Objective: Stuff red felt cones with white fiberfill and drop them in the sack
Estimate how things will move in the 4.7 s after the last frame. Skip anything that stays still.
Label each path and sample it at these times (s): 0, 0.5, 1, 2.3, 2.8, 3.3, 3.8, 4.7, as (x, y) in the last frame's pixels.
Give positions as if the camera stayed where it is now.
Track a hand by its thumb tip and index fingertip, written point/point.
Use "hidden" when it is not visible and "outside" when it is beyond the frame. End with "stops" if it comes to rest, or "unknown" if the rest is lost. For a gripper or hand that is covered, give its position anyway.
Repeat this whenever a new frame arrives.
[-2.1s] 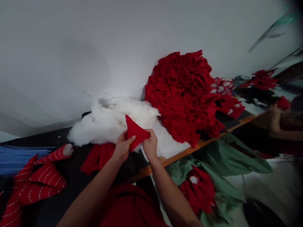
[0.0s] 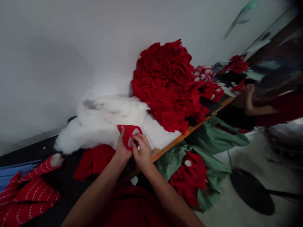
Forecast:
red felt cone: (129, 134) (151, 129) (192, 128) (170, 129) (163, 128) (165, 127) (173, 130) (186, 134)
left hand: (123, 127)/(130, 129) (142, 120)/(153, 123) (198, 132)/(185, 123) unknown
right hand: (134, 143)/(131, 137) (163, 136)/(159, 132) (196, 133)/(197, 130) (174, 128)/(174, 125) (168, 128)/(167, 124) (170, 132)/(169, 125) (178, 130)/(178, 128) (201, 143)/(197, 137)

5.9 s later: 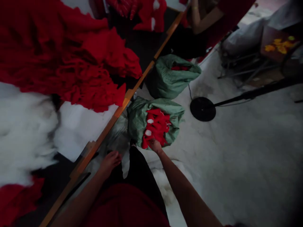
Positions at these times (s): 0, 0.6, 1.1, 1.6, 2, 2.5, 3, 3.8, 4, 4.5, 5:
red felt cone: hidden hidden hidden outside (4, 205) outside outside (59, 165) (59, 164) (38, 157) outside
small tuft of white fiberfill: hidden hidden hidden (13, 182) outside outside (11, 203) (72, 165) (68, 169) hidden hidden
left hand: (118, 153)/(118, 152) (38, 226)/(48, 217) (11, 214)/outside outside (3, 195)/(11, 193) outside outside (63, 172)/(63, 171) (59, 165)/(67, 165) (40, 161)/(45, 157) outside
right hand: (148, 139)/(150, 137) (107, 169)/(107, 168) (24, 215)/(25, 214) (6, 189)/(15, 180) outside outside outside (70, 163)/(77, 162) (65, 169)/(69, 168) (48, 163)/(46, 163) outside

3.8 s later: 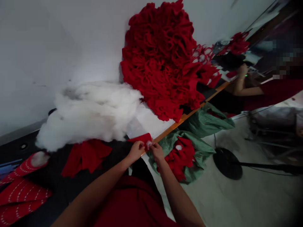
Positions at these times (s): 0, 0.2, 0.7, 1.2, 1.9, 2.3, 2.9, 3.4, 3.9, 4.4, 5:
red felt cone: (141, 140) (143, 139) (149, 127) (155, 114) (114, 124) (109, 140) (120, 130) (136, 122) stops
left hand: (146, 146)/(145, 145) (148, 139)/(148, 143) (152, 130)/(149, 129) (156, 119)/(151, 116) (114, 120)/(115, 115) (103, 131)/(103, 119) (116, 118)/(121, 116) (130, 111)/(130, 108) (130, 111)/(129, 111) (132, 110)/(129, 107) (131, 113)/(132, 109)
right hand: (151, 142)/(151, 144) (148, 144)/(147, 145) (155, 134)/(152, 133) (154, 120)/(152, 116) (118, 135)/(115, 124) (111, 137)/(111, 135) (122, 132)/(120, 131) (143, 122)/(140, 120) (139, 118)/(137, 119) (139, 120)/(135, 120) (138, 122)/(136, 121)

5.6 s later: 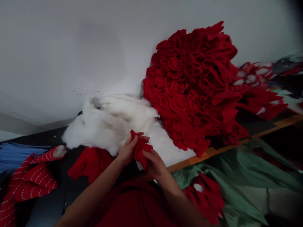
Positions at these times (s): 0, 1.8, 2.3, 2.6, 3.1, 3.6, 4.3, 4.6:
red felt cone: (141, 149) (137, 135) (132, 138) (129, 139) (130, 133) (136, 133) (146, 130) (146, 126)
large wad of white fiberfill: hidden (148, 128) (180, 144) (150, 149) (154, 151) (135, 150) (149, 142) hidden
left hand: (138, 135)/(142, 134) (134, 125)/(135, 124) (123, 127)/(129, 127) (121, 128)/(128, 127) (122, 122)/(129, 122) (134, 121)/(138, 121) (143, 138)/(143, 131) (150, 141)/(152, 140)
right hand: (143, 152)/(141, 150) (139, 134)/(140, 134) (181, 137)/(172, 136) (150, 145)/(149, 143) (155, 149)/(152, 145) (142, 152)/(135, 151) (148, 142)/(143, 140) (147, 138)/(143, 139)

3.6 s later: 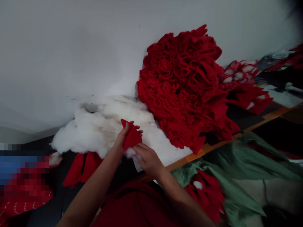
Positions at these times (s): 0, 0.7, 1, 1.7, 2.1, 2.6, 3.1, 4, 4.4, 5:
red felt cone: (132, 135) (141, 131) (141, 128) (144, 131) (134, 131) (138, 136) (134, 139) (135, 141) (136, 141) (138, 140)
large wad of white fiberfill: (131, 152) (144, 143) hidden hidden hidden hidden hidden hidden hidden hidden
left hand: (128, 123)/(133, 122) (138, 140)/(137, 133) (145, 142)/(147, 141) (151, 150)/(151, 155) (136, 124)/(131, 117) (141, 131)/(140, 121) (131, 127)/(131, 121) (129, 123)/(130, 121) (138, 131)/(134, 122) (131, 124)/(132, 120)
right hand: (138, 154)/(131, 153) (144, 143)/(138, 141) (142, 139)/(138, 141) unknown

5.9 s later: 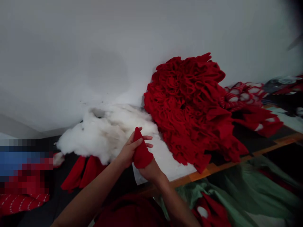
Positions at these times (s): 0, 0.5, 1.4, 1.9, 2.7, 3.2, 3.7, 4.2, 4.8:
red felt cone: (141, 151) (141, 153) (141, 154) (138, 150) (137, 155) (138, 151) (138, 150) (140, 150) (134, 150)
left hand: (142, 137)/(141, 128) (143, 141)/(145, 138) (143, 140)/(144, 138) (130, 135)/(135, 132) (130, 136)/(137, 138) (128, 135)/(138, 134) (131, 134)/(136, 132) (136, 139)/(138, 135) (129, 137)/(133, 138)
right hand: (137, 160)/(131, 145) (138, 161)/(131, 149) (136, 162)/(132, 150) (139, 163)/(134, 152) (137, 166)/(131, 155) (137, 161)/(132, 146) (137, 160)/(131, 142) unknown

